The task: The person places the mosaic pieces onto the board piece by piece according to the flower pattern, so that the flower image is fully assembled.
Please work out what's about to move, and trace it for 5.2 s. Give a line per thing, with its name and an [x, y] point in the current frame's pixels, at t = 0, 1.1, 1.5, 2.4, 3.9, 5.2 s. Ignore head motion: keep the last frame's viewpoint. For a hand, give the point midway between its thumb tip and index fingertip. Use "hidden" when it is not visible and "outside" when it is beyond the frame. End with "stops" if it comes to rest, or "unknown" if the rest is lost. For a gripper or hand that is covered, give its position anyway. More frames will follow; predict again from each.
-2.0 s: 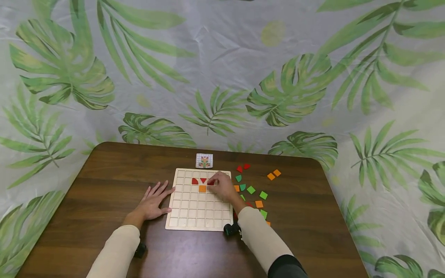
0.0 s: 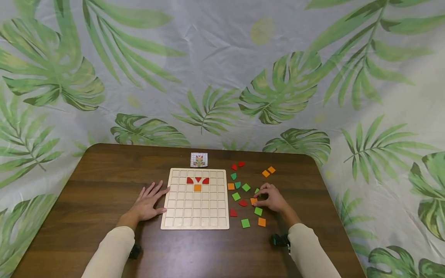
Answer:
orange square tile: [254, 202] [248, 197] [231, 190] [207, 186] stops
right hand: [256, 200] [251, 196] [233, 189] [211, 184] [228, 185] [232, 185]

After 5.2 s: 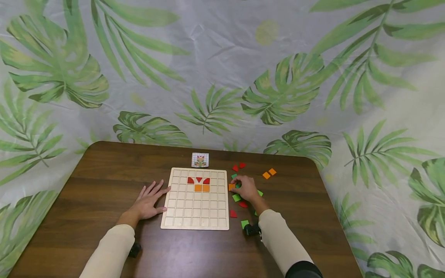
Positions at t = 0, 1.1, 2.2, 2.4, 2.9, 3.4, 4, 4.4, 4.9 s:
orange square tile: [232, 187] [207, 185] [190, 187] stops
right hand: [233, 186] [210, 183] [194, 184] [193, 185] [192, 185] [193, 186] [201, 185] [222, 190] [247, 202]

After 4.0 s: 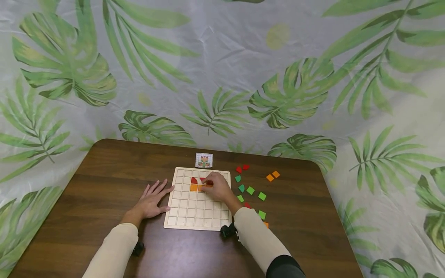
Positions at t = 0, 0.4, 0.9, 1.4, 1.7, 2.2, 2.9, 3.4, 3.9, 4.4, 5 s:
orange square tile: [266, 225] [266, 225] [266, 225] [266, 225] [265, 226] [265, 225] [265, 224] [257, 220] [239, 208] [223, 198] [207, 192]
right hand: [205, 186] [225, 191] [251, 204] [267, 223] [268, 226] [268, 225] [267, 223] [260, 219] [243, 207] [226, 196] [212, 190]

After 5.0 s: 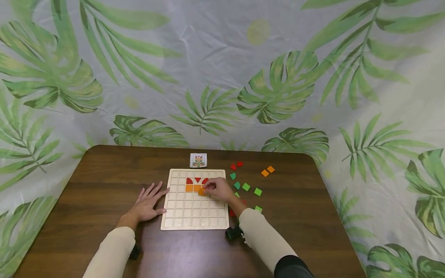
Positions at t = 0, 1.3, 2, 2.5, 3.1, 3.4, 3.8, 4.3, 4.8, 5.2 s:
teal quarter-circle tile: [237, 185] [237, 185] [237, 185] [237, 185] [237, 185] [237, 185] [237, 185] [237, 184] [230, 186] [221, 186]
right hand: [207, 190] [200, 194] [201, 193] [225, 183] [238, 183] [239, 184] [239, 184] [239, 183] [233, 184] [224, 185]

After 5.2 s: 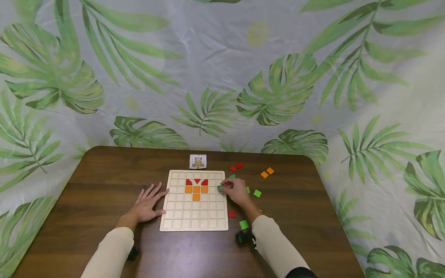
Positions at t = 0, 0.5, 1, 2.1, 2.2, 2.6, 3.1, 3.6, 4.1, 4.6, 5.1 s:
teal quarter-circle tile: [220, 188] [208, 192] [204, 197] stops
teal quarter-circle tile: [232, 176] [232, 176] [232, 176] [232, 176] [232, 176] [232, 176] [232, 177] [232, 177] [235, 176] [226, 176] [211, 180]
right hand: [223, 186] [212, 190] [209, 194] [207, 195] [208, 194] [225, 181] [234, 175] [235, 176] [236, 175] [226, 176] [210, 180]

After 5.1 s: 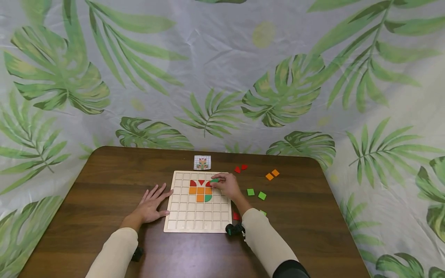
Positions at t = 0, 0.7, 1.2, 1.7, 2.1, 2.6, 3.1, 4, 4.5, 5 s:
teal quarter-circle tile: [215, 181] [198, 190] [192, 196] stops
right hand: [214, 181] [199, 189] [194, 194] [193, 196] [194, 197] [195, 196] [196, 196] [223, 186] [250, 188] [253, 190]

